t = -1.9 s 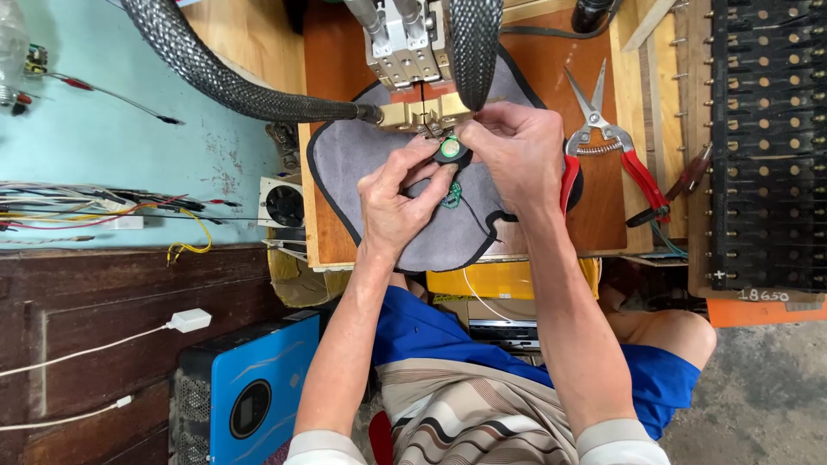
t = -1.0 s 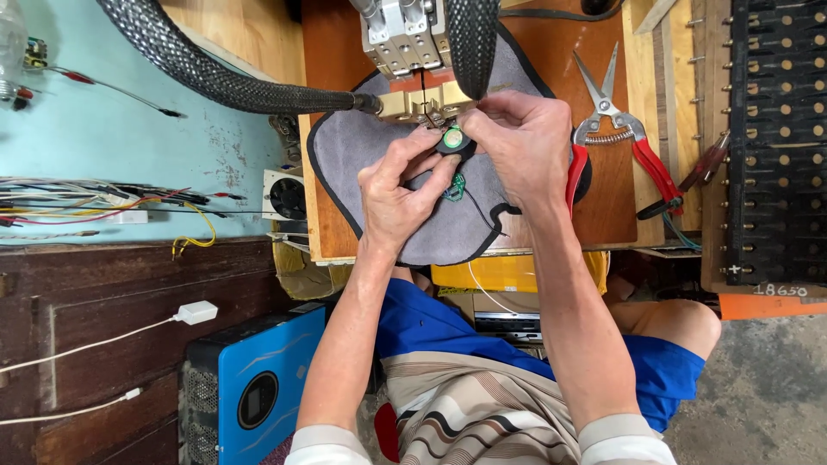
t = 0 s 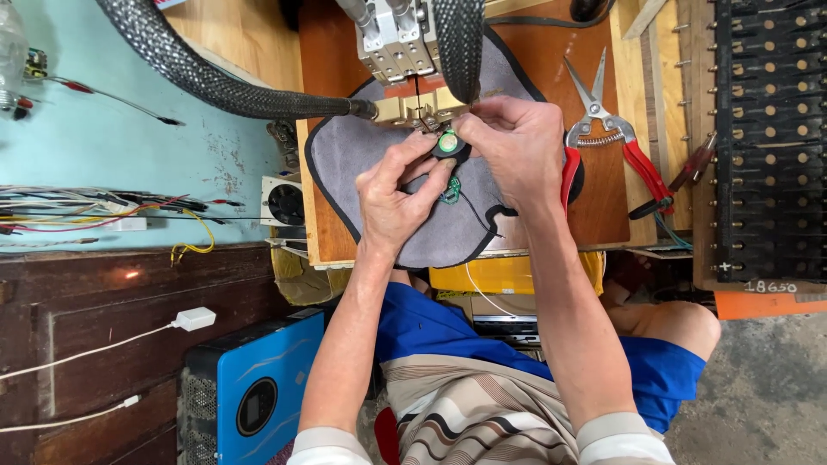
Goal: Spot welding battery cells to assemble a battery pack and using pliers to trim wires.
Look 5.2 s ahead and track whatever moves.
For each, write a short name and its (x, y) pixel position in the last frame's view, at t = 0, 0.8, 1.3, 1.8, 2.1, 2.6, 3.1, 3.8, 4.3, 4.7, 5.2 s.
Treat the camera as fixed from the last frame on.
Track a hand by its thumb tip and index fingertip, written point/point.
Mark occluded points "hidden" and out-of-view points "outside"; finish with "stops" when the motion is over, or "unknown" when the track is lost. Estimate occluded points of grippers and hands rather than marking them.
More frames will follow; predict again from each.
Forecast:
left hand: (449, 163)/(433, 140) (451, 163)/(417, 140) (449, 161)/(429, 130) (452, 163)/(428, 133) (451, 162)/(428, 131) (451, 160)/(427, 127) (453, 161)/(429, 126) (452, 161)/(429, 129) (449, 159)/(428, 128) (453, 170)/(425, 134) (456, 164)/(442, 138)
right hand: (457, 118)/(463, 105) (459, 121)/(467, 104) (462, 120)/(468, 105) (461, 116)/(455, 109) (460, 117)/(453, 107) (462, 115)/(453, 110) (462, 118)/(456, 116) (463, 116)/(456, 109) (459, 115)/(454, 108) (455, 121)/(456, 119) (457, 122)/(459, 122)

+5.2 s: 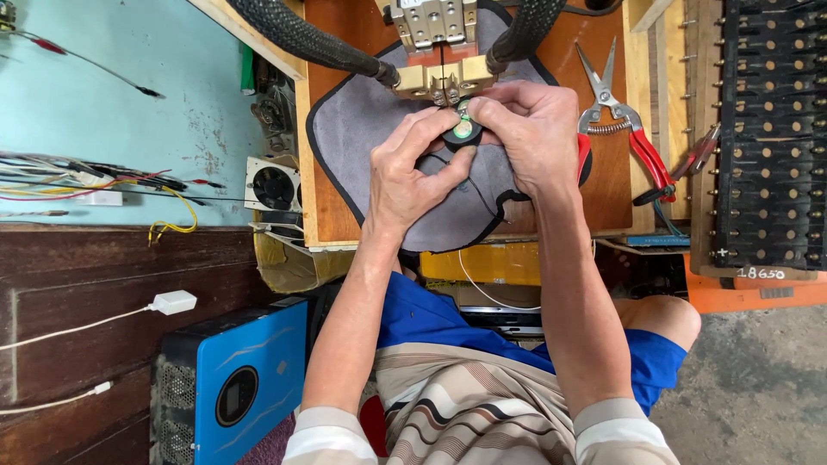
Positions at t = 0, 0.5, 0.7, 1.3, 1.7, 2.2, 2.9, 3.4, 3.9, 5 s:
black three-cell battery pack: (461, 128) (462, 127) (462, 127) (451, 127) (448, 134) (446, 127) stops
left hand: (467, 143)/(457, 115) (464, 139)/(458, 116) (467, 140)/(460, 116) (453, 143)/(449, 117) (459, 148)/(448, 133) (457, 145)/(446, 123) (448, 139)/(439, 113) stops
right hand: (471, 101)/(472, 101) (479, 100)/(469, 101) (473, 102)/(472, 104) (472, 104)/(461, 101) (463, 138)/(456, 102) (468, 129)/(456, 99) (465, 122)/(448, 95) (461, 121)/(448, 95) (463, 122)/(451, 99) (585, 25)/(582, 7)

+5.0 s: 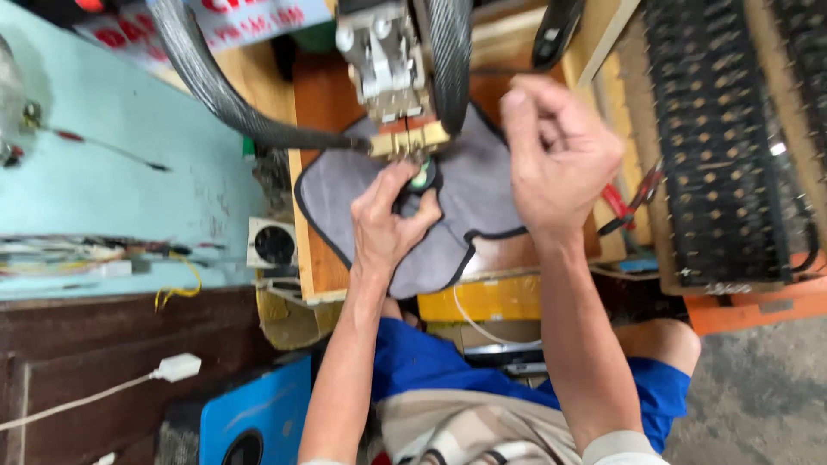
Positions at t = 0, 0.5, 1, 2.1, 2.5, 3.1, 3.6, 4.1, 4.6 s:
right hand: (517, 94)/(514, 80) outside outside outside (464, 174)/(458, 144) (435, 185)/(435, 150) (431, 182)/(433, 149) stops

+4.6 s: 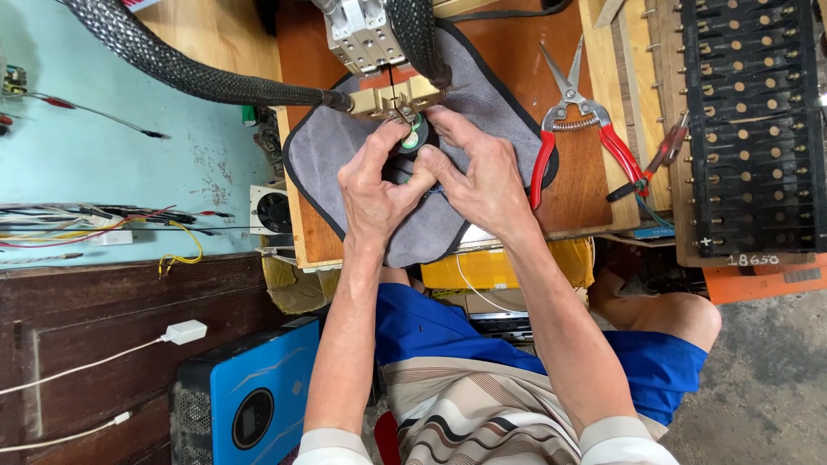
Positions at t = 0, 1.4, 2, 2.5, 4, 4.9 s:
left hand: (428, 148)/(408, 132) (426, 146)/(407, 131) (427, 150)/(392, 127) (435, 152)/(398, 125) (437, 165)/(399, 135) (421, 153)/(392, 122)
right hand: (417, 146)/(420, 109) (415, 147)/(420, 107) (419, 150)/(420, 107) (433, 161)/(424, 112) (426, 174)/(422, 119) (419, 151)/(421, 111)

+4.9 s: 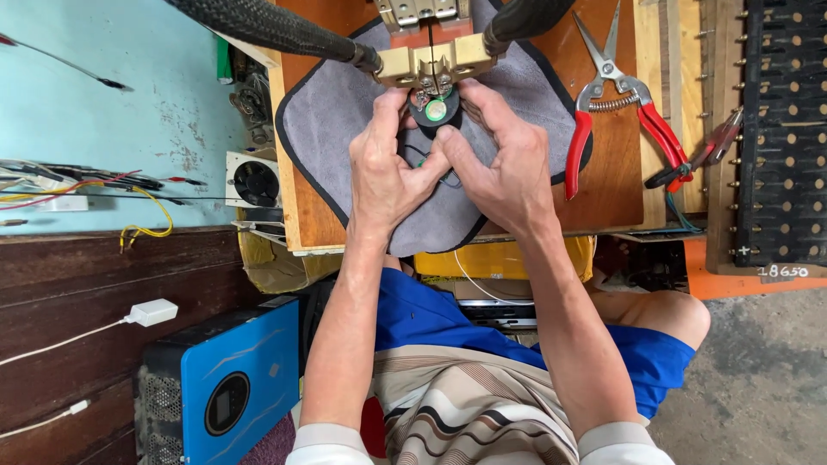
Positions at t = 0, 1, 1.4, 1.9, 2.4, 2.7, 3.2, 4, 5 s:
black three-cell battery pack: (434, 108) (435, 108) (434, 108) (435, 107) (435, 108) (436, 108) (442, 140) stops
left hand: (443, 131)/(415, 92) (447, 131)/(417, 91) (446, 130)/(416, 91) (445, 131)/(415, 92) (447, 129)/(417, 98) (447, 129)/(419, 89) (457, 162)/(438, 110) (455, 180)/(447, 107) (449, 178)/(443, 119)
right hand: (447, 129)/(452, 81) (447, 129)/(456, 83) (446, 130)/(453, 81) (444, 129)/(453, 80) (443, 127)/(451, 82) (446, 130)/(453, 81) (443, 167)/(454, 106) (456, 173)/(469, 86) (456, 178)/(461, 90)

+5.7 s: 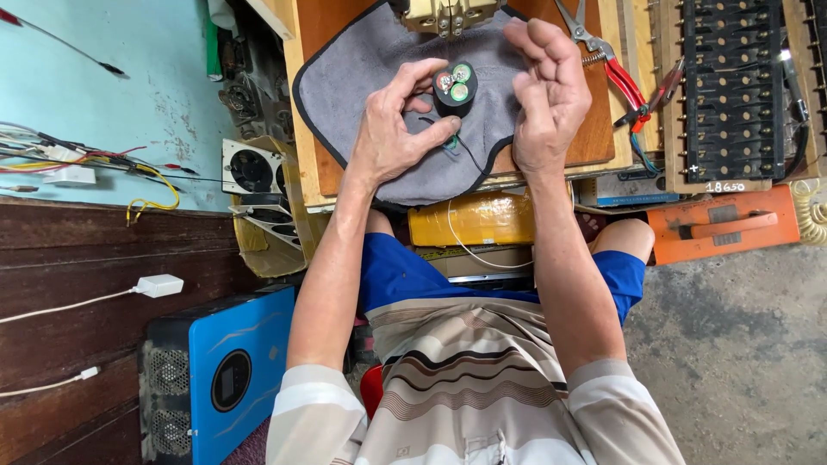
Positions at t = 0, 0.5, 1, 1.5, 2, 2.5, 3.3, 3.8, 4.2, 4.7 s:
black three-cell battery pack: (455, 88) (454, 89) (456, 100) (458, 118) (458, 114) (456, 90) stops
left hand: (455, 121)/(447, 66) (458, 121)/(449, 68) (458, 125)/(451, 80) (451, 132)/(447, 99) (452, 128)/(450, 89) (458, 118)/(450, 73) (423, 140)/(423, 122) (424, 139)/(428, 142) (434, 136)/(430, 145) (422, 144)/(425, 151)
right hand: (521, 77)/(535, 24) (494, 103)/(495, 41) (462, 127)/(459, 71) (461, 134)/(460, 89) (459, 127)/(456, 83) (457, 111)/(462, 59) (486, 153)/(475, 145) (488, 154)/(478, 150) (479, 149)/(477, 145) (462, 163)/(468, 161)

